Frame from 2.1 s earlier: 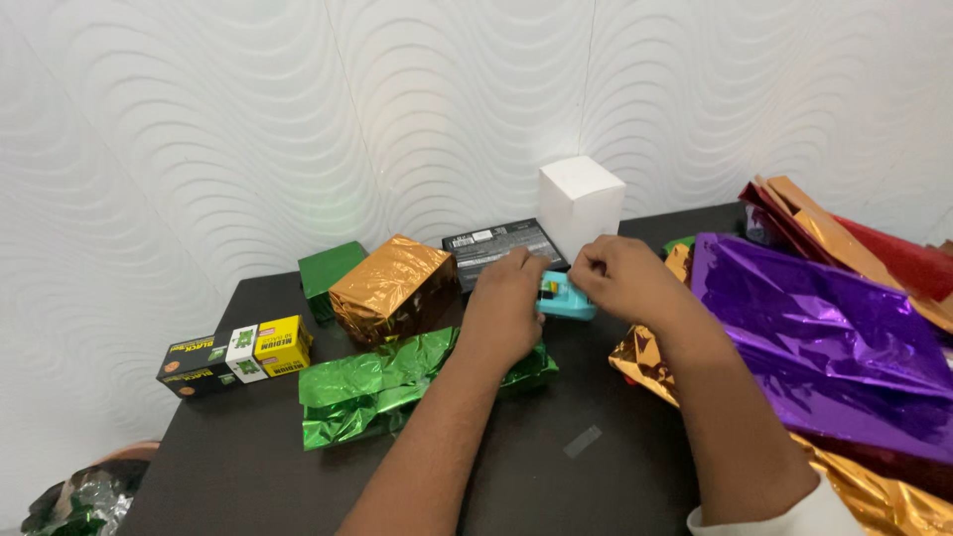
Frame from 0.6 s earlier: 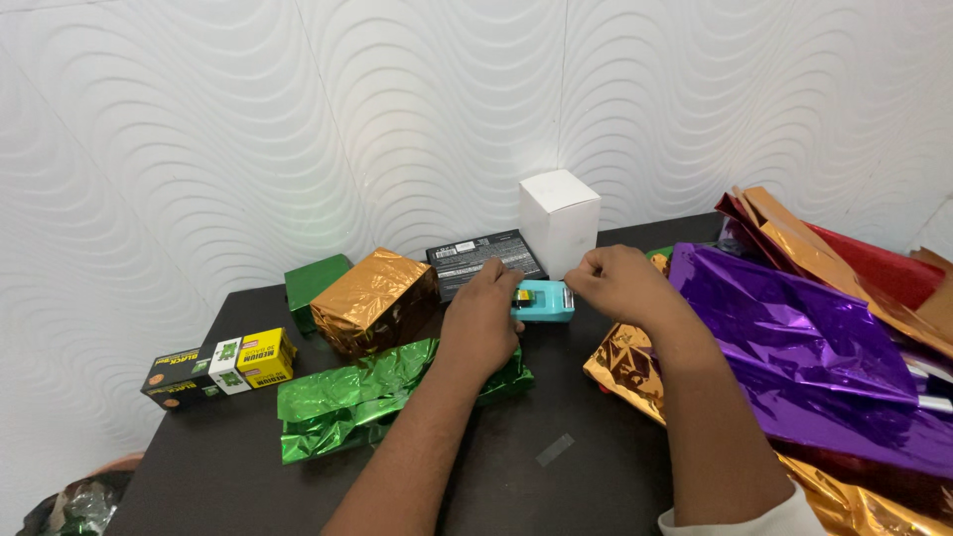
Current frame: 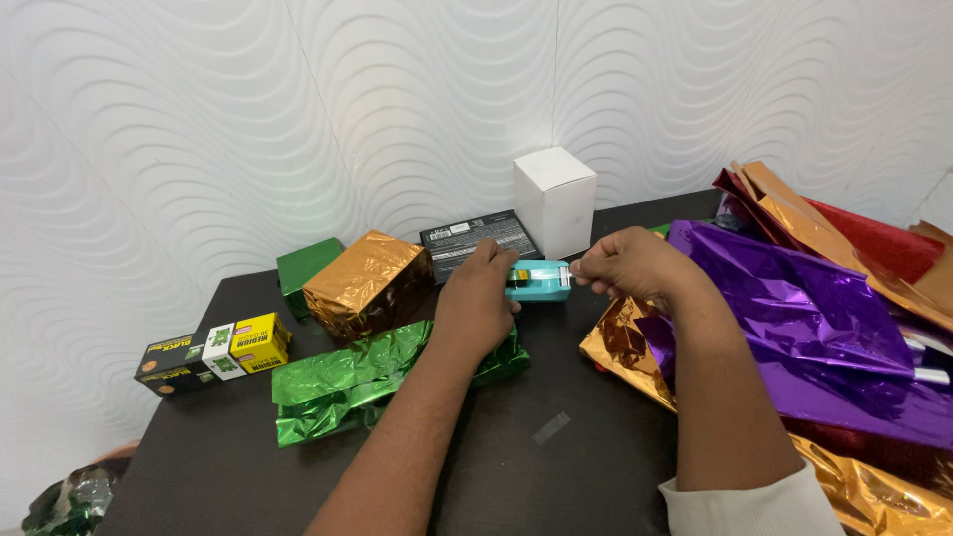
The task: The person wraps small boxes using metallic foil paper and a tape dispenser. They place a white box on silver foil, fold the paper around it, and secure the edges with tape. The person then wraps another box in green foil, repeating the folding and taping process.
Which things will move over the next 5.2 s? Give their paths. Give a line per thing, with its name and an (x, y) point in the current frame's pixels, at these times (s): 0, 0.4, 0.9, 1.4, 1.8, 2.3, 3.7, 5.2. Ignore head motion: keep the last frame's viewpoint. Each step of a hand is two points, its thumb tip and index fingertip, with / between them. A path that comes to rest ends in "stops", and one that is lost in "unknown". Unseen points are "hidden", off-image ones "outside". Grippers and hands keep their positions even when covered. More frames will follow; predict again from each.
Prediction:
long box in green foil: (395, 375) (395, 375) (395, 375) (395, 375) (395, 375) (395, 375) (431, 368) (452, 378)
strip of clear tape: (573, 275) (574, 276) (575, 272) (575, 274) (588, 257) (577, 213) (442, 325) (424, 332)
left hand: (511, 310)/(515, 254) (513, 309)/(517, 253) (512, 311)/(516, 256) (514, 312)/(517, 258) (513, 308)/(515, 250) (509, 285)/(512, 241) (432, 381)/(413, 316) (422, 390)/(410, 353)
right hand: (574, 271)/(585, 280) (580, 278)/(581, 273) (585, 271)/(586, 275) (579, 279)/(588, 280) (593, 257)/(603, 263) (581, 210)/(581, 207) (444, 307)/(420, 283) (445, 317)/(429, 324)

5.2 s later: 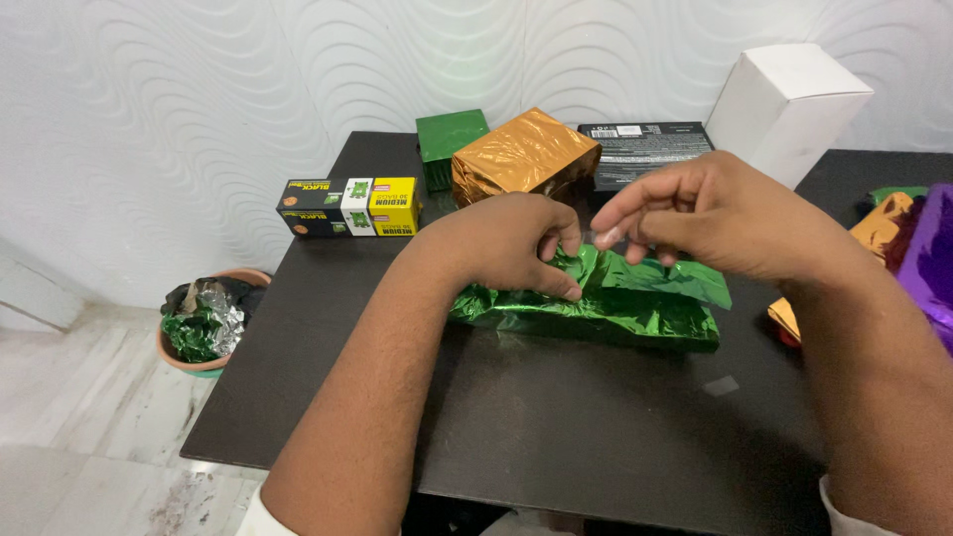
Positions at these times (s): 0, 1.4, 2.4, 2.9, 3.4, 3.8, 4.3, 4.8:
long box in green foil: (588, 298) (554, 306) (555, 310) (553, 320) (559, 314) (557, 311) (530, 300) (529, 280)
strip of clear tape: (591, 238) (581, 279) (583, 290) (578, 307) hidden hidden hidden hidden
left hand: (570, 303)/(560, 258) (576, 270)/(556, 252) (574, 299)/(559, 251) (576, 308)/(562, 259) (572, 320)/(559, 250) (581, 246)/(559, 222) (535, 285)/(518, 251) (555, 210)/(538, 202)
right hand: (629, 226)/(600, 231) (591, 290)/(620, 280) (589, 292)/(608, 297) (575, 301)/(605, 327) (591, 328)/(607, 363) (631, 311)/(658, 306) (575, 323)/(554, 295) (748, 150)/(736, 142)

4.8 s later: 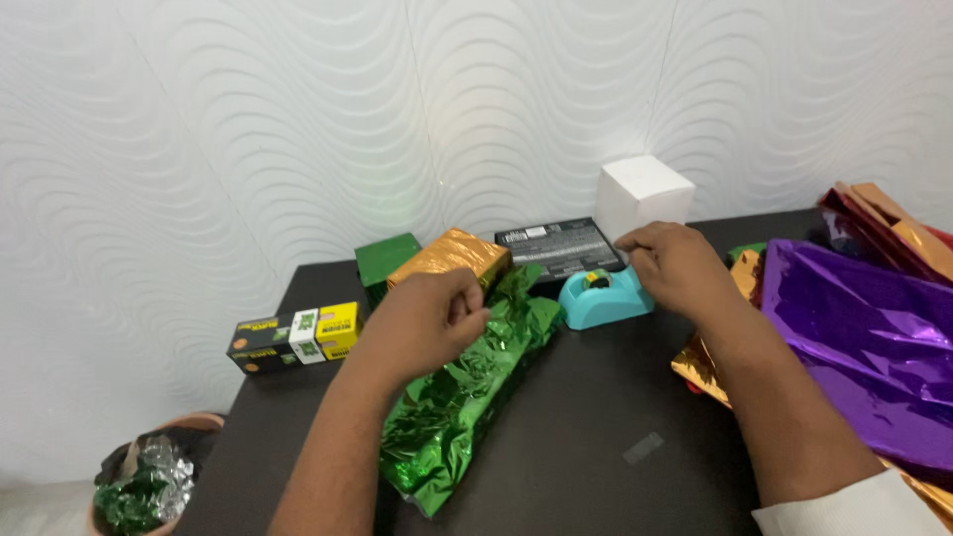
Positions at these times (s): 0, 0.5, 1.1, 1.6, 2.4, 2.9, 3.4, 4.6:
turquoise tape dispenser: (606, 299) (567, 302) (627, 303) (628, 296) (630, 296) (631, 295) (634, 294) (606, 305)
strip of clear tape: hidden hidden hidden hidden hidden (654, 276) (660, 280) (488, 353)
left hand: (482, 320)/(467, 315) (658, 305)/(660, 250) (619, 320)/(618, 267) (621, 317)/(623, 261) (625, 321)/(615, 255) (626, 324)/(618, 261) (627, 323)/(618, 263) (462, 343)/(460, 338)
right hand: (630, 248)/(621, 242) (631, 275)/(625, 269) (626, 270)/(627, 270) (635, 263)/(635, 270) (647, 265)/(660, 264) (658, 270)/(662, 282) (661, 266)/(658, 279) (498, 366)/(488, 352)

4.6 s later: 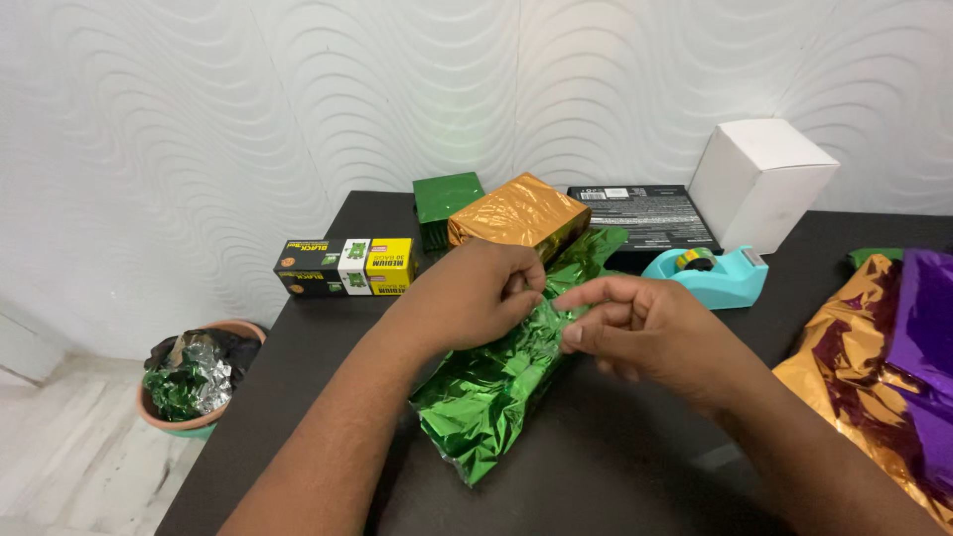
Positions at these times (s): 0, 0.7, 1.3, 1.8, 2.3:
left hand: (532, 300)/(530, 294) (550, 300)/(556, 263) (538, 313)/(552, 275) (532, 328)/(539, 293) (522, 318)/(528, 292)
right hand: (572, 332)/(558, 315) (566, 339)/(560, 304) (577, 311)/(571, 316) (563, 331)/(576, 349) (560, 335)/(580, 359)

